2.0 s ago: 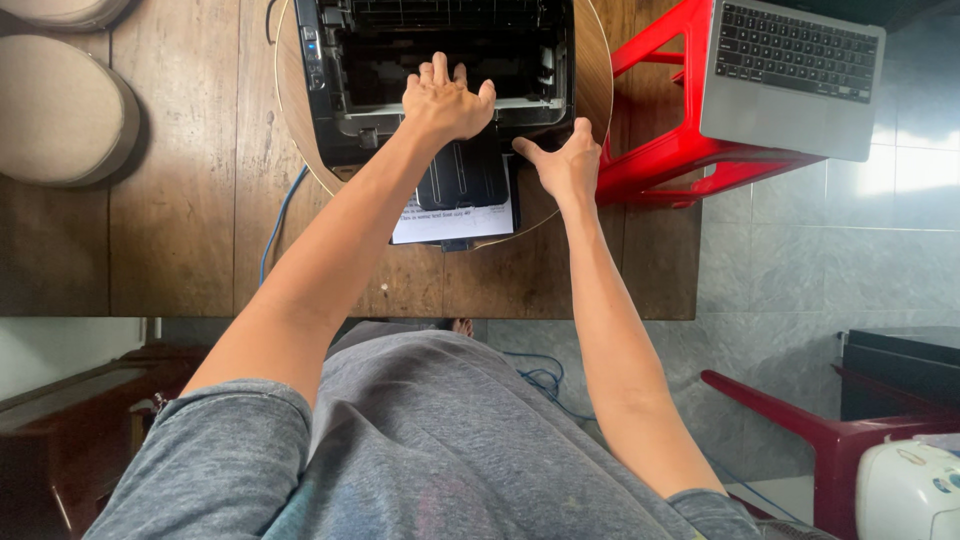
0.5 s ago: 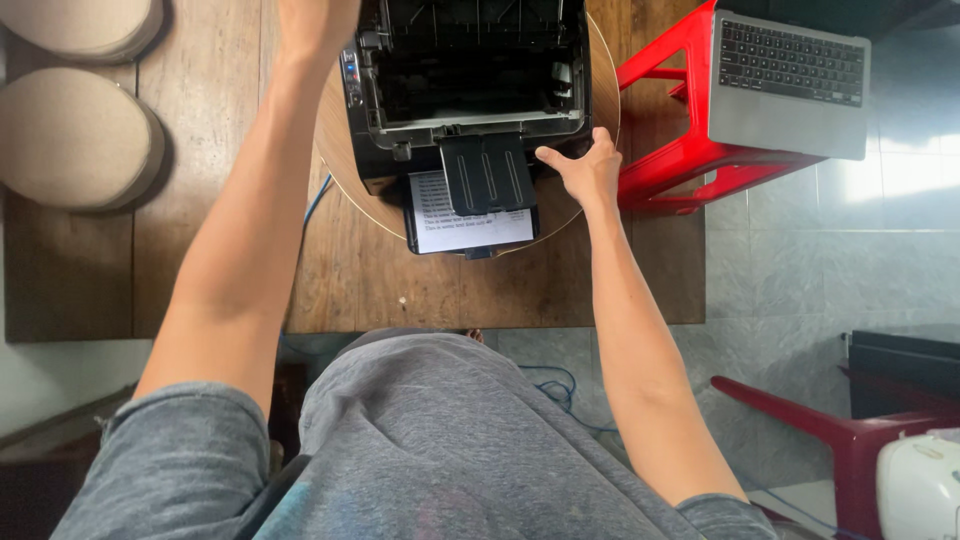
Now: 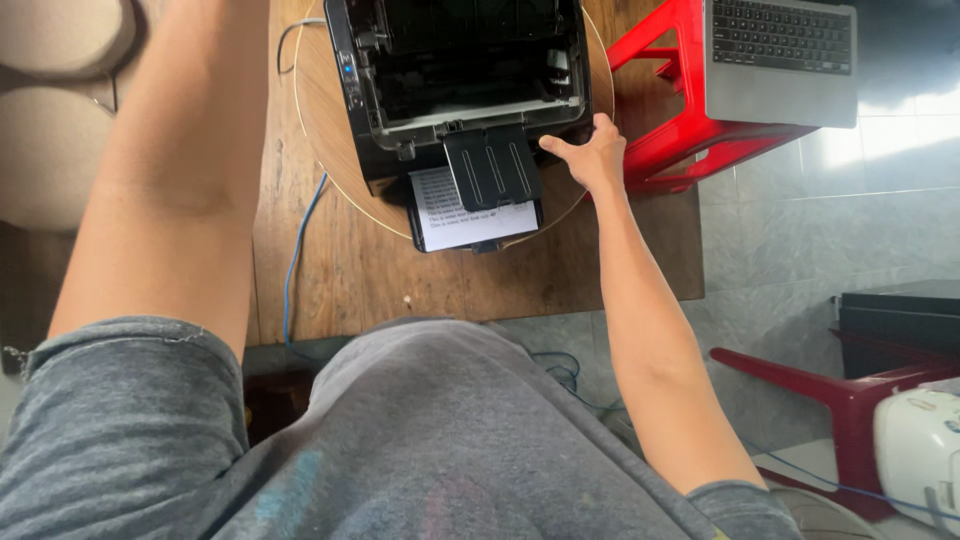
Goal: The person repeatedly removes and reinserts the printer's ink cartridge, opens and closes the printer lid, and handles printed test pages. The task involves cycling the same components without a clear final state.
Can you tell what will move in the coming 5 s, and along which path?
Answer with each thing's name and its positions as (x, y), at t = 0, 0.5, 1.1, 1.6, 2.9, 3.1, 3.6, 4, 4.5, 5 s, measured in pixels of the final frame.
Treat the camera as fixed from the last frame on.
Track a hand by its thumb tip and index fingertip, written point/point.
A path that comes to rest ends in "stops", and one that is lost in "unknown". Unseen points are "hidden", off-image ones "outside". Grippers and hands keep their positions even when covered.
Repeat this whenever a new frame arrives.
black printer lid: (473, 15) (483, 36) (470, 79) stops
right hand: (542, 139)/(580, 131) (541, 136)/(574, 125) (537, 140)/(579, 135) (537, 140)/(576, 132) (540, 137)/(580, 127) (553, 139)/(580, 126) (626, 196)/(629, 179) (628, 226)/(625, 209) (631, 229)/(629, 210) (638, 227)/(634, 208)

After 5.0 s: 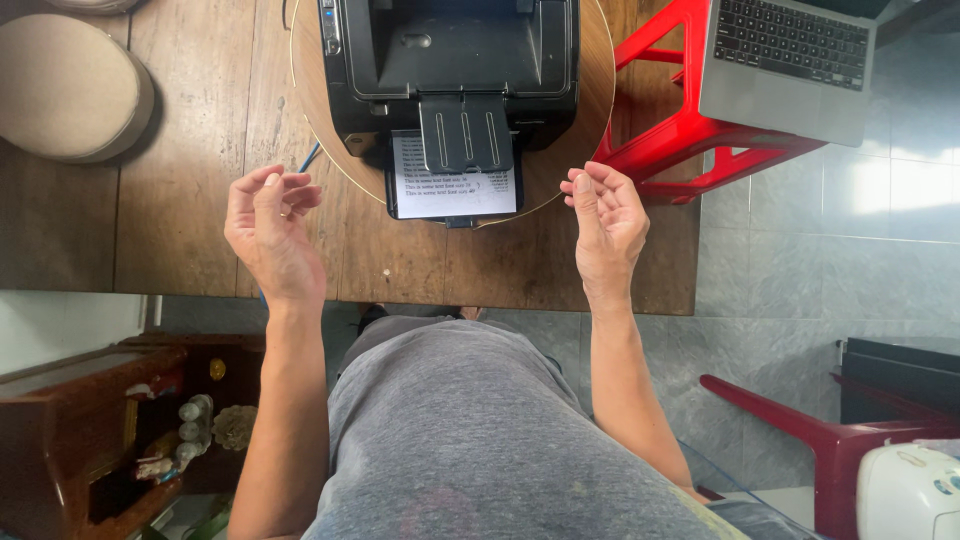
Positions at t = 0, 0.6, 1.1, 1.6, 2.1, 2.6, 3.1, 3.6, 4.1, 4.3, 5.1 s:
left hand: (273, 178)/(276, 168) (309, 121)/(306, 116) (338, 102)/(327, 94) (339, 104)/(327, 92) (341, 104)/(330, 96) stops
right hand: (581, 180)/(585, 166) (579, 124)/(586, 118) (557, 107)/(580, 96) (554, 108)/(572, 103) (551, 105)/(574, 105) (550, 108)/(572, 113) (551, 108)/(574, 111) (553, 110)/(568, 112) stops

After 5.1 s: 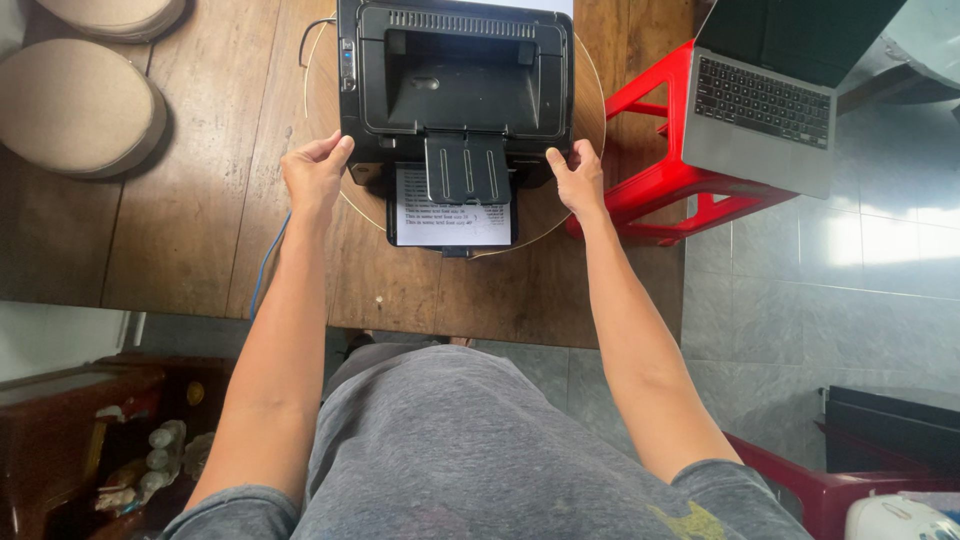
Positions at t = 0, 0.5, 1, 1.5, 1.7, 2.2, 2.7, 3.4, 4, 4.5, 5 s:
printed test page: (453, 219) (453, 219) (453, 219) (453, 219) (453, 219) (453, 219) (453, 219) (453, 219) (453, 219) (434, 197) (409, 186)
left hand: (349, 140)/(343, 133) (349, 140)/(342, 133) (350, 142)/(345, 135) (343, 134)/(336, 131) (337, 129)/(328, 130) (339, 127)/(333, 128) stops
right hand: (549, 151)/(566, 157) (548, 151)/(566, 156) (549, 151)/(566, 158) (545, 146)/(556, 153) (541, 140)/(549, 142) (543, 136)/(550, 135) (545, 136)/(558, 135) (543, 129)/(556, 130) (544, 131)/(557, 132) (426, 230)/(436, 211) (408, 223)/(418, 201)

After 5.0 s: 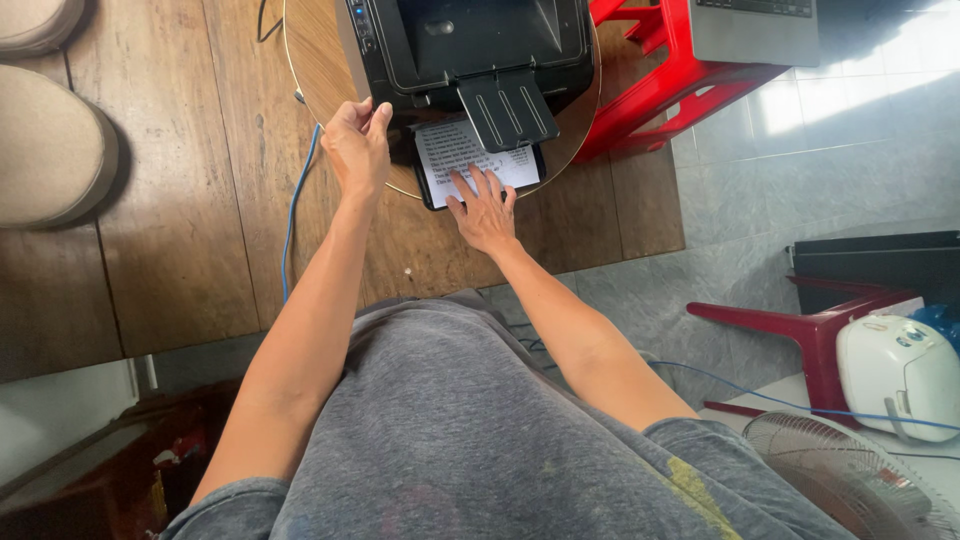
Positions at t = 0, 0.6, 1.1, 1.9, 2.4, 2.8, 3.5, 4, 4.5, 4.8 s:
printed test page: (474, 165) outside stops
right hand: (451, 201)/(454, 175) (577, 133)/(584, 124) (578, 85)/(586, 77) (577, 88)/(586, 84) stops

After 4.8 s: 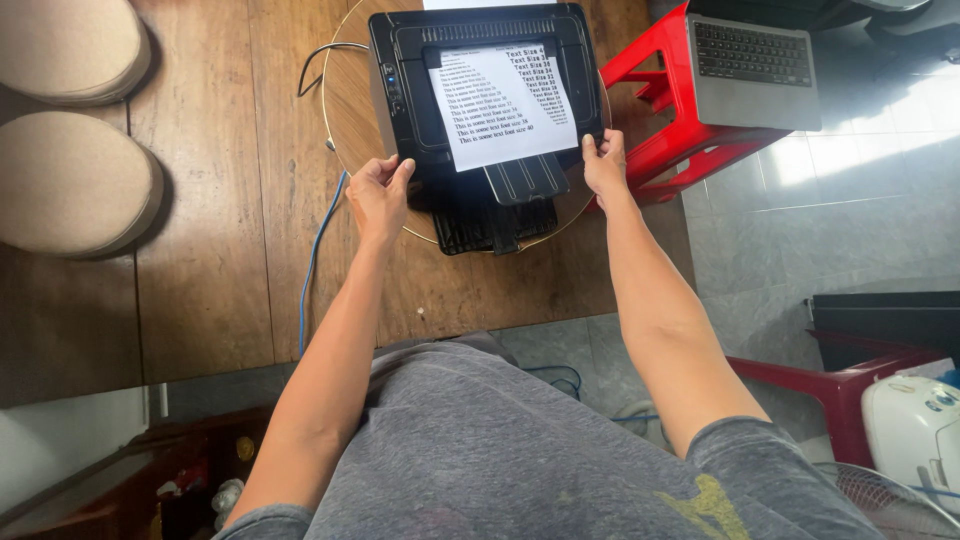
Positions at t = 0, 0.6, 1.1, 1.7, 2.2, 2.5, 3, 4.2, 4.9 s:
printed test page: (504, 105) (504, 105) (504, 105) (504, 105) (504, 105) (504, 105) (524, 158) (910, 278) outside
left hand: (407, 160)/(399, 161) (408, 161)/(399, 162) (406, 161)/(399, 163) (408, 161)/(399, 162) (411, 163)/(399, 161) (422, 176)/(396, 158) (464, 179)/(454, 199) (598, 287)/(593, 252) (554, 267)/(529, 236)
right hand: (586, 137)/(597, 132) (587, 138)/(597, 133) (584, 137)/(595, 134) (584, 138)/(595, 136) (586, 140)/(594, 135) (601, 138)/(598, 138) (592, 141)/(586, 160) (614, 233)/(619, 219) (724, 278)/(711, 260)

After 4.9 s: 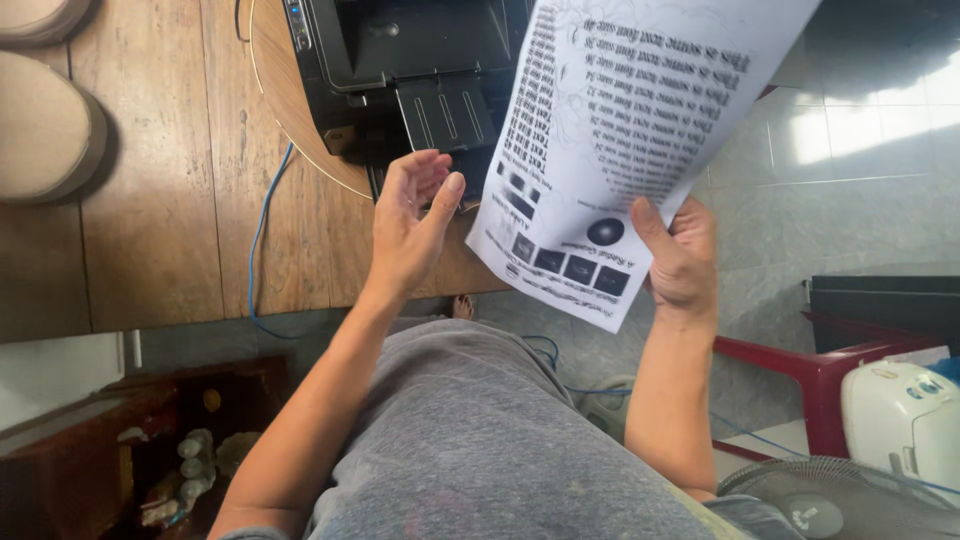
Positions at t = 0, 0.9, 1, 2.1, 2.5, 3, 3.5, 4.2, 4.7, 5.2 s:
printed test page: (622, 150) (577, 202) (575, 196) (618, 245) (634, 243) (492, 231) (447, 242) (444, 210) (446, 187) (447, 187)
left hand: (460, 186)/(442, 155) (485, 249)/(484, 247) (485, 246)/(484, 244) (509, 256)/(515, 245) (551, 244)/(556, 236) (433, 268)/(435, 269) (403, 272)/(402, 268) (395, 232)/(388, 225) (392, 206)/(379, 198) (383, 178)/(365, 174)
right hand: (638, 207)/(629, 190) (609, 246)/(609, 230) (607, 244)/(607, 228) (706, 239)/(702, 228) (737, 225)/(733, 225) (551, 247)/(546, 248) (501, 248)/(502, 257) (499, 215)/(496, 221) (497, 175)/(496, 181) (497, 181)/(496, 189)

